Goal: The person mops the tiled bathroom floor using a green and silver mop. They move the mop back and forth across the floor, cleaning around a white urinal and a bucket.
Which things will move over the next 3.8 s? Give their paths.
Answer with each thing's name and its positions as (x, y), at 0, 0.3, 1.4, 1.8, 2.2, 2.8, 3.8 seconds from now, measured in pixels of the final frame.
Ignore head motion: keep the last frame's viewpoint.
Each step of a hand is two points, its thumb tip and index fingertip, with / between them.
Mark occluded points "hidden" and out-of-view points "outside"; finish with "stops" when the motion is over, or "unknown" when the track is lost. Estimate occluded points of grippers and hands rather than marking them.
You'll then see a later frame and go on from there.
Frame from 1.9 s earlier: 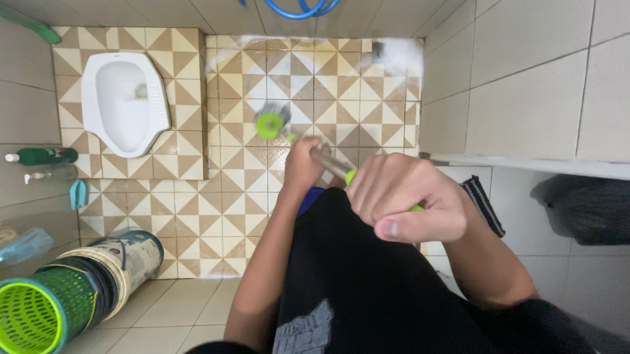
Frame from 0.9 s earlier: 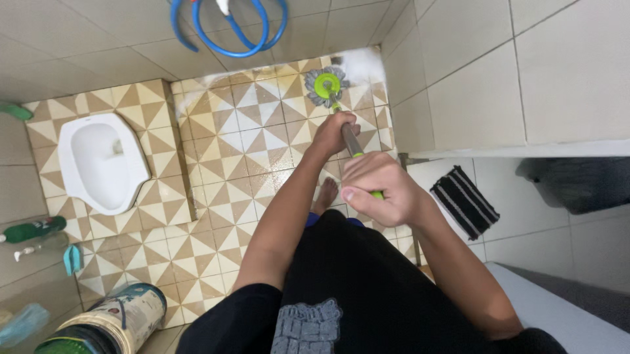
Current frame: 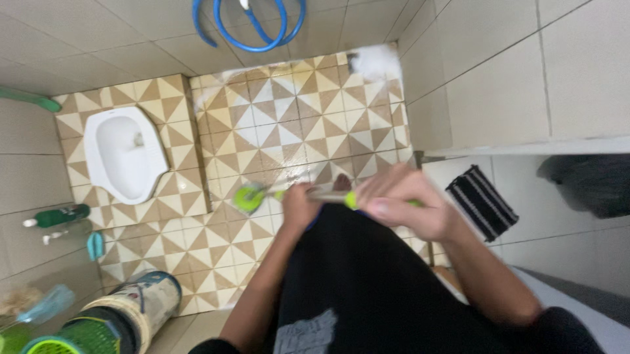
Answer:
green and silver mop: (311, 195) (351, 160) (276, 208) (317, 173) (290, 202) (286, 218) (308, 181)
left hand: (323, 195)/(319, 190) (359, 158)/(356, 161) (298, 204)/(294, 206) (342, 166)/(328, 168) (311, 194)/(312, 194) (307, 209)/(306, 215) (317, 185)/(317, 185)
right hand: (379, 209)/(410, 223) (357, 238)/(396, 246) (348, 217)/(375, 235) (277, 272)/(322, 263) (313, 309)/(356, 291) (355, 256)/(393, 257) (392, 192)/(420, 199)

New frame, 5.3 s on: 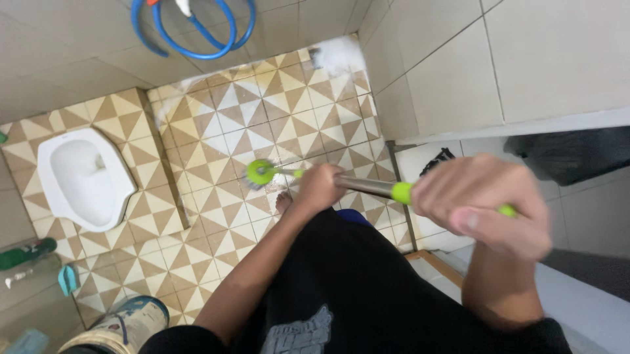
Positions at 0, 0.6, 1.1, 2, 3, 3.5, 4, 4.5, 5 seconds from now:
green and silver mop: (338, 181) (390, 121) (281, 195) (312, 148) (280, 195) (282, 165) (224, 243) (282, 189) (307, 159)
left hand: (343, 184)/(343, 184) (390, 124)/(390, 124) (300, 194)/(294, 193) (330, 138)/(324, 143) (304, 183)/(296, 189) (305, 155)/(303, 159) (250, 224)/(249, 227) (312, 176)/(309, 177) (335, 148)/(324, 151)
right hand: (467, 221)/(504, 233) (439, 187)/(458, 208) (366, 211)/(392, 225) (329, 231)/(360, 238) (336, 276)/(373, 290) (279, 271)/(319, 275) (260, 250)/(296, 260) (324, 276)/(364, 297) (286, 255)/(321, 260)

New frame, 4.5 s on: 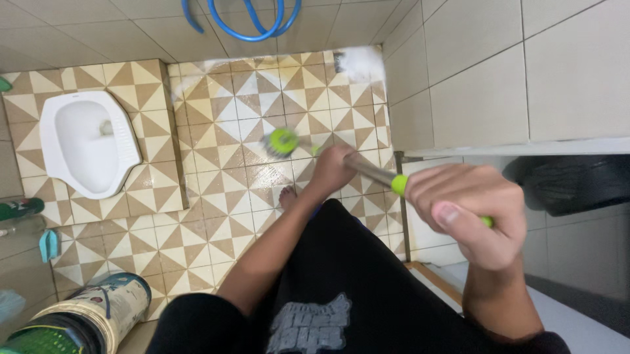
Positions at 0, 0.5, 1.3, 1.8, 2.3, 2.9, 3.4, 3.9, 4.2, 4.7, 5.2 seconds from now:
green and silver mop: (349, 160) (372, 138) (245, 234) (284, 165) (249, 201) (208, 242) (315, 137) (308, 157) (291, 160) (370, 104) (343, 142)
left hand: (357, 162)/(353, 162) (380, 140)/(369, 141) (261, 224)/(261, 224) (312, 155)/(308, 158) (284, 189)/(284, 187) (236, 225)/(239, 230) (334, 134)/(329, 138) (323, 165)/(319, 165) (297, 168)/(300, 168) (368, 115)/(363, 114) (344, 152)/(343, 140)
right hand: (448, 213)/(474, 241) (385, 204)/(412, 215) (293, 203)/(324, 215) (293, 237)/(330, 244) (311, 252)/(349, 253) (241, 234)/(281, 237) (339, 191)/(368, 208) (412, 198)/(427, 215) (387, 141)/(405, 167) (439, 135)/(461, 159) (460, 176)/(471, 195)

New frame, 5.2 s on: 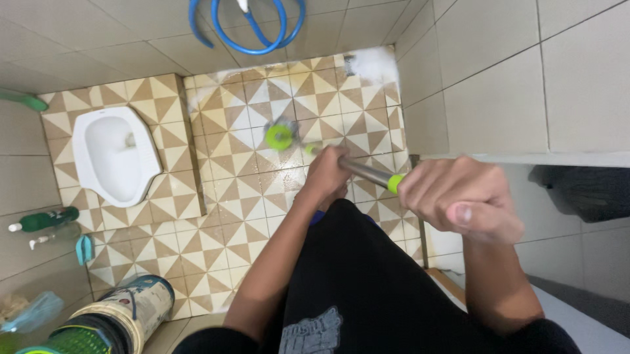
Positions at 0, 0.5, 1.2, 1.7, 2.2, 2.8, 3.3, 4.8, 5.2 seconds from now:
green and silver mop: (344, 162) (316, 201) (372, 155) (303, 218) (368, 172) (344, 193) (295, 212) (223, 197) (209, 134)
left hand: (350, 166)/(348, 153) (323, 205)/(323, 203) (378, 148)/(370, 156) (310, 213)/(313, 210) (375, 168)/(372, 167) (352, 189)/(351, 186) (309, 206)/(308, 207) (245, 184)/(249, 181) (231, 131)/(232, 133)
right hand: (457, 213)/(474, 229) (412, 229)/(433, 246) (435, 245)/(460, 258) (383, 223)/(409, 237) (432, 247)/(472, 260) (457, 274)/(481, 274) (373, 235)/(404, 245) (262, 234)/(300, 230) (236, 143)/(267, 154)

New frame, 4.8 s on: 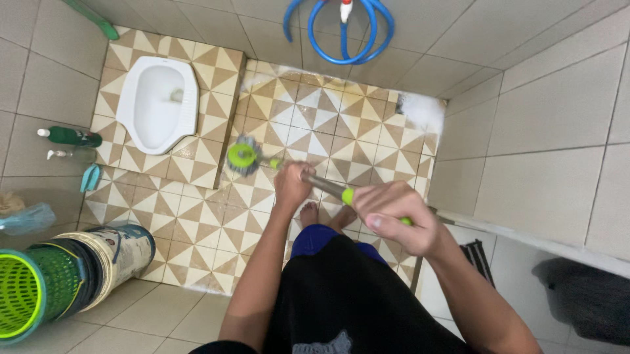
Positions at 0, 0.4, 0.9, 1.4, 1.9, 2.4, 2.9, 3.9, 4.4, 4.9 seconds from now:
green and silver mop: (305, 176) (310, 116) (321, 102) (407, 128) (385, 188) (259, 248) (340, 163) (263, 238) (365, 201) (358, 224)
left hand: (309, 173)/(313, 172) (312, 120)/(312, 123) (320, 111)/(323, 114) (408, 140)/(408, 141) (392, 190)/(384, 193) (274, 244)/(273, 244) (356, 157)/(349, 161) (282, 229)/(279, 227) (375, 200)/(368, 197) (371, 220)/(369, 215)
right hand: (375, 222)/(402, 232) (370, 132)/(388, 152) (366, 141)/(378, 162) (432, 178)/(448, 205) (527, 268)/(519, 307) (308, 252)/(336, 263) (382, 213)/(398, 241) (340, 235)/(357, 261) (400, 299)/(431, 323) outside

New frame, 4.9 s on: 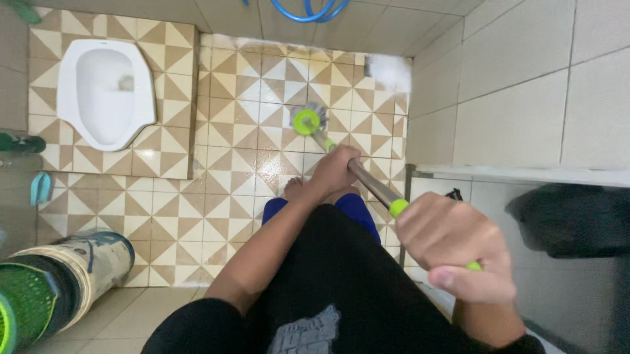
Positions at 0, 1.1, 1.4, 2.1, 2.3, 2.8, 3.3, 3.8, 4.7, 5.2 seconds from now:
green and silver mop: (352, 165) (394, 158) (380, 158) (354, 182) (400, 186) (405, 178) (326, 172) (377, 177) (263, 208) (333, 150)
left hand: (360, 168)/(357, 163) (397, 164)/(381, 160) (379, 155)/(367, 159) (371, 172)/(355, 189) (413, 177)/(393, 187) (413, 172)/(390, 178) (317, 175)/(314, 168) (364, 178)/(361, 175) (256, 213)/(249, 210) (333, 152)/(325, 150)
right hand: (447, 274)/(469, 272) (401, 229)/(442, 244) (395, 243)/(427, 251) (433, 249)/(459, 267) (437, 267)/(473, 284) (420, 262)/(453, 262) (471, 235)/(487, 252) (517, 342)/(549, 347) (364, 189)/(386, 209) (350, 267)/(395, 265)

